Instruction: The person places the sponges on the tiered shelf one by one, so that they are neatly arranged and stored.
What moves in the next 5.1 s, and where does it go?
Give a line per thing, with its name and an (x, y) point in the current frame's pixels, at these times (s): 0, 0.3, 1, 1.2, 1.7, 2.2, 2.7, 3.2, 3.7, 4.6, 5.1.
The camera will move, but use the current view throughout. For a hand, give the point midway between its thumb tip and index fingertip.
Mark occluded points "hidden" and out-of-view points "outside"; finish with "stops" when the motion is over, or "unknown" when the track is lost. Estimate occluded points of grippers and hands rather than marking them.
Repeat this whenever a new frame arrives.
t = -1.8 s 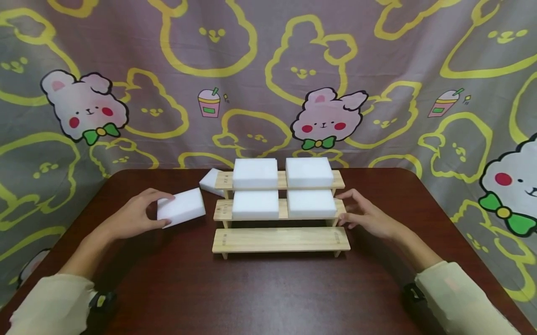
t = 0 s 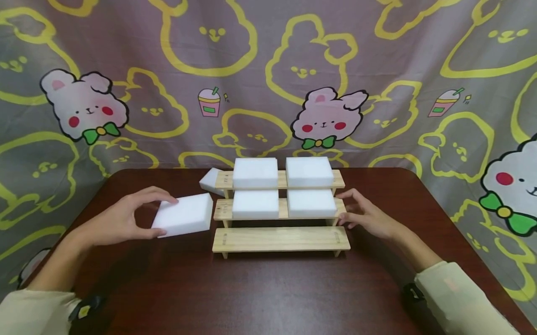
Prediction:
white rectangular sponge: (183, 215) (187, 221) (202, 226) (208, 227) (229, 229) (250, 231) (260, 232) (277, 236) (292, 242) (304, 248) (306, 245)
left hand: (172, 219) (176, 224) (191, 230) (196, 231) (216, 234) (237, 235) (249, 235) (265, 240) (279, 247) (292, 254) (294, 251)

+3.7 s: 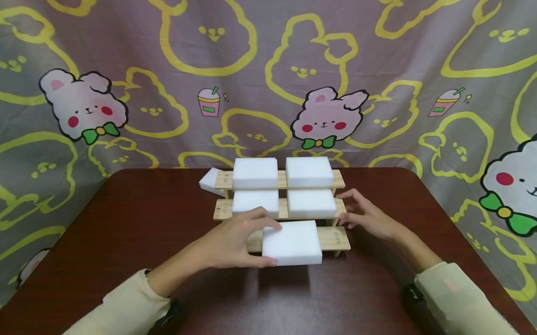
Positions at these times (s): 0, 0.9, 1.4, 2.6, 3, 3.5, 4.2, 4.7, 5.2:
white rectangular sponge: (292, 243) (304, 249) (306, 245) (309, 244) (310, 239) (312, 237) stops
left hand: (279, 247) (292, 254) (294, 251) (291, 251) (292, 246) (293, 243) stops

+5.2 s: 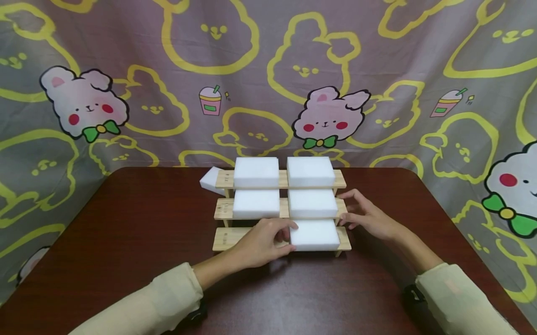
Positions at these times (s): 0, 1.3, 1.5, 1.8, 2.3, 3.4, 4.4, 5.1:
white rectangular sponge: (211, 181) (211, 181) (211, 181) (211, 181) (211, 181) (216, 181) (201, 190) (190, 187)
left hand: (296, 239) (266, 215) (254, 203) (233, 186) (208, 173) (212, 184) (196, 193) (181, 194)

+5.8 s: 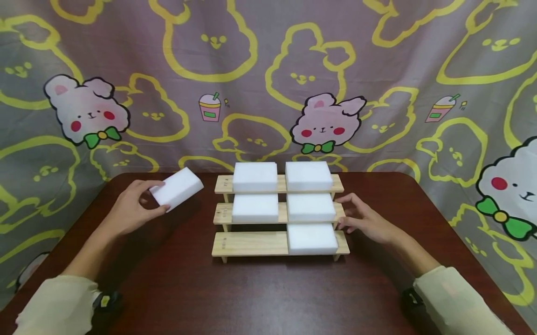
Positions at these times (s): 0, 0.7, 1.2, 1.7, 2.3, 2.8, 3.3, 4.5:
white rectangular sponge: (177, 189) (183, 191) (194, 194) (205, 203) (222, 215) (234, 223) (246, 235) (258, 248)
left hand: (164, 197) (166, 199) (178, 202) (189, 210) (204, 220) (217, 226) (229, 242) (242, 254)

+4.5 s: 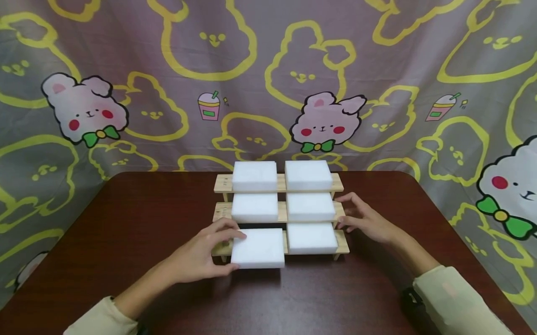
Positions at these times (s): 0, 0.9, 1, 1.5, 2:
left hand: (242, 254) (240, 253) (241, 253) (240, 246) (240, 243)

